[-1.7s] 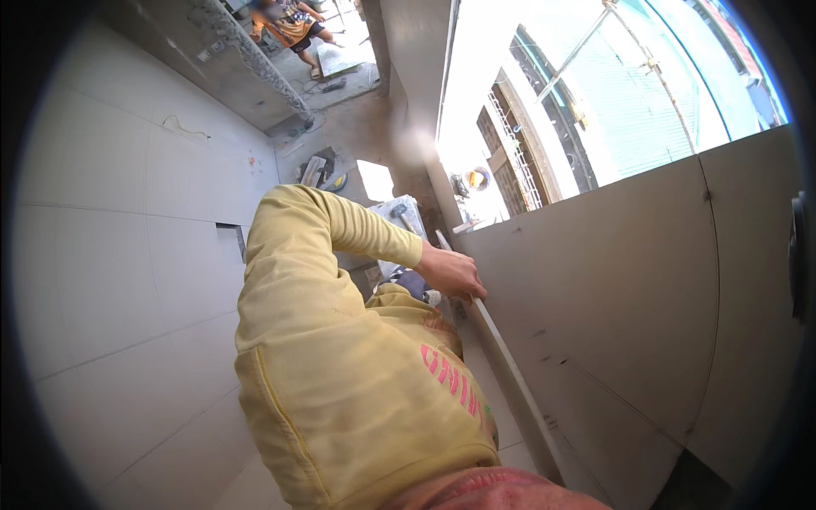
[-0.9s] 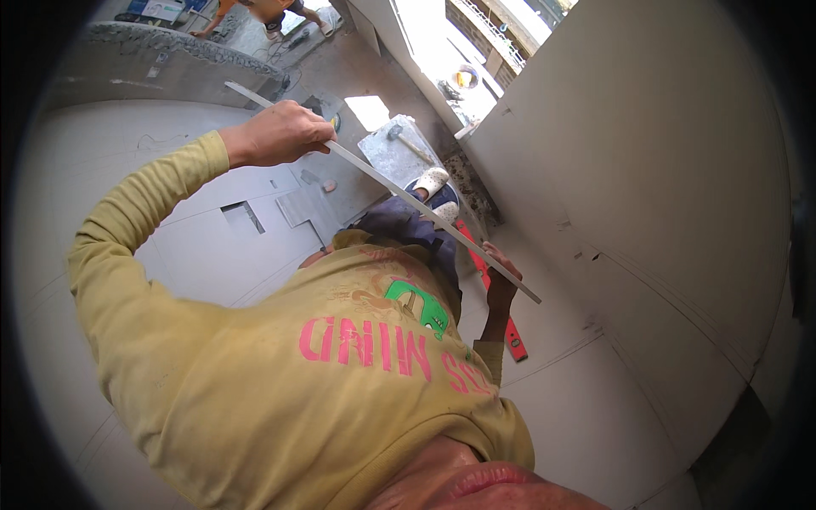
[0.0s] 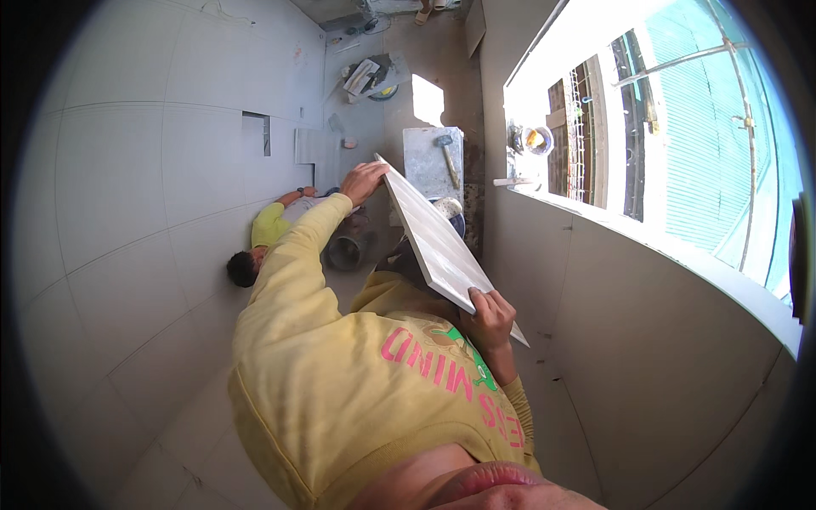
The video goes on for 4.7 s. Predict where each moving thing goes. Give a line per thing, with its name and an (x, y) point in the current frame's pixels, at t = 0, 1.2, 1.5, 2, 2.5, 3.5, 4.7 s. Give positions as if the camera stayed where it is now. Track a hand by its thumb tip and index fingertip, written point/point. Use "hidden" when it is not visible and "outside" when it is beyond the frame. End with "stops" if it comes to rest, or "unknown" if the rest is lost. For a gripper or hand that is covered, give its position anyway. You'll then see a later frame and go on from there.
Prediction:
large beige ceramic tile: (436, 245) (431, 218) (430, 216) (442, 223) (441, 222) (425, 215) (423, 218)
left hand: (380, 179)/(383, 168) (434, 225)/(437, 224) (433, 222)/(436, 220) (423, 212)/(426, 212) (416, 208)/(418, 208) (437, 224)/(432, 232) (435, 230)/(435, 233)
right hand: (468, 301)/(472, 292) (442, 245)/(451, 245) (442, 247)/(453, 243) (468, 263)/(473, 254) (466, 259)/(466, 257) (459, 259)/(459, 251) (456, 259)/(456, 250)

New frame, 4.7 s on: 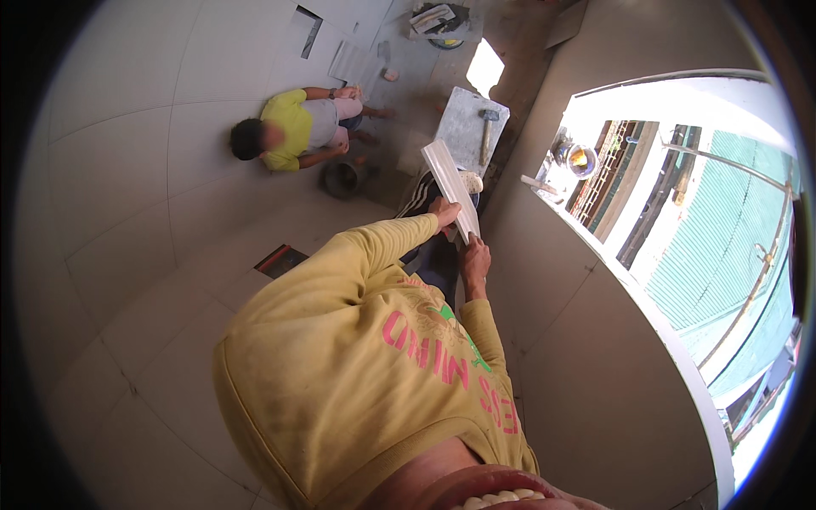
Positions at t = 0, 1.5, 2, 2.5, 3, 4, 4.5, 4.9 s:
large beige ceramic tile: (453, 189) (441, 184) (443, 185) (420, 152) (387, 134) (376, 156) (376, 152) (377, 148)
left hand: (460, 207)/(457, 207) (441, 199)/(440, 198) (436, 194)/(437, 191) (408, 164)/(412, 161) (377, 137)/(376, 134) (361, 161)/(359, 160) (363, 158)/(362, 159) (366, 154)/(363, 155)
right hand: (468, 244)/(471, 234) (453, 232)/(455, 232) (453, 227)/(455, 227) (439, 197)/(444, 184) (502, 256)/(509, 252) (503, 247)/(507, 247) (495, 242)/(499, 242) (498, 248)/(502, 247)

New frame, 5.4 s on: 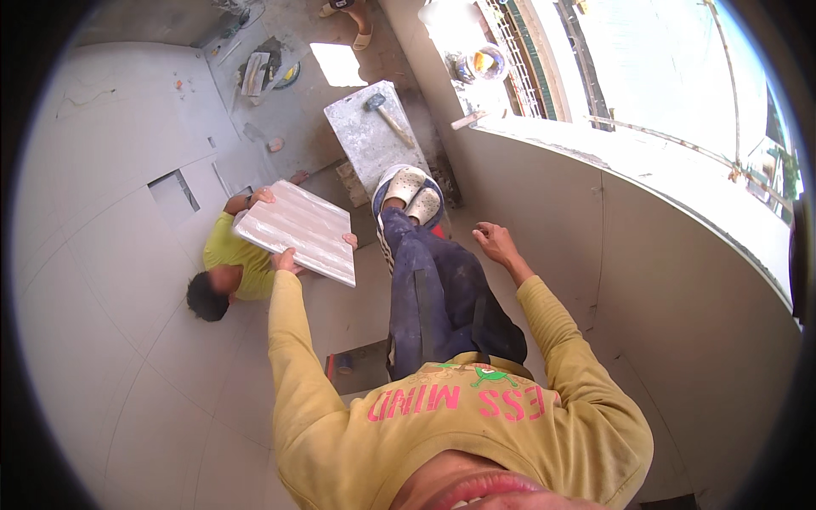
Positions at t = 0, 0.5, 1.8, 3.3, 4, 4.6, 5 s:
large beige ceramic tile: (301, 229) (301, 207) hidden hidden hidden hidden hidden
left hand: (293, 249)/(291, 246) (290, 223)/(278, 220) (491, 60)/(489, 56) (417, 171)/(419, 163) (358, 182)/(360, 164) (349, 190)/(349, 168) (351, 186)/(350, 163)
right hand: (476, 234)/(480, 228) (465, 203)/(468, 197) (480, 88)/(482, 89) (431, 240)/(442, 238) (432, 239)/(447, 239) (409, 133)/(409, 131) (393, 125)/(394, 125)

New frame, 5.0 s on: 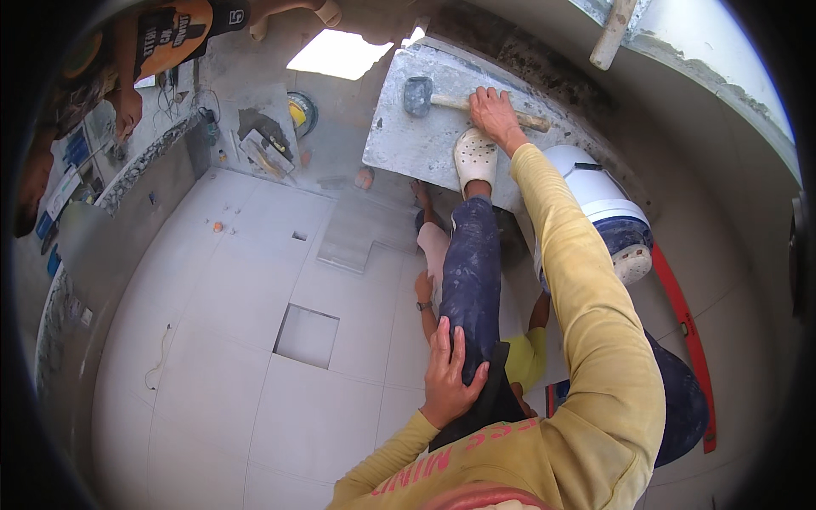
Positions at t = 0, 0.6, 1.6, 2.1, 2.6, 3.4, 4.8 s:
rubber mallet with wooden handle: (454, 102) (713, 384) hidden hidden hidden hidden hidden
left hand: (484, 357)/(459, 319) (488, 367)/(471, 334) unknown
right hand: (476, 107)/(478, 103) (719, 405)/(720, 399) unknown

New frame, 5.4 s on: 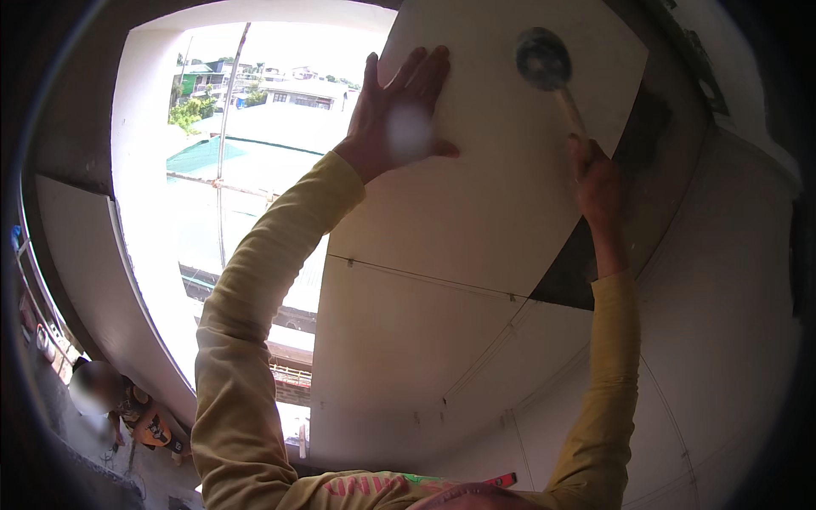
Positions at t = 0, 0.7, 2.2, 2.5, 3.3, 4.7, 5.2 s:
rubber mallet with wooden handle: (562, 94) (689, 153) (603, 30) (536, 49) (672, 117) (642, 135) (606, 103)
right hand: (576, 137)/(577, 146) (636, 171)/(625, 186) (585, 81)/(580, 112) (564, 95)/(569, 114) (642, 140)/(628, 159) (639, 171)/(624, 203) (606, 157)/(607, 168)

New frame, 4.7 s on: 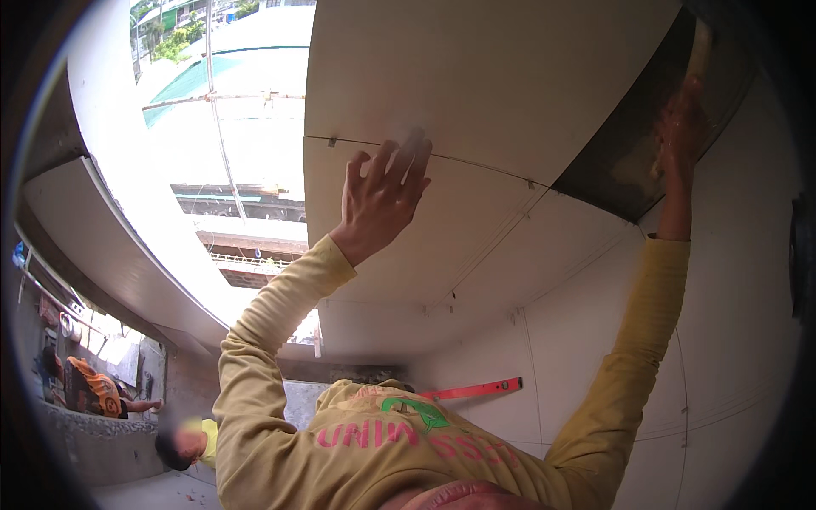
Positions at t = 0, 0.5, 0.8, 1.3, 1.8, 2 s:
rubber mallet with wooden handle: (700, 45) outside outside outside hidden hidden
left hand: (431, 181)/(428, 139) (441, 208)/(404, 157) (474, 183)/(407, 149) (476, 179)/(408, 147) (480, 174)/(416, 142) (479, 166)/(410, 136)
right hand: (696, 80)/(673, 110) (658, 51)/(656, 67) (630, 22)/(636, 26) outside outside outside

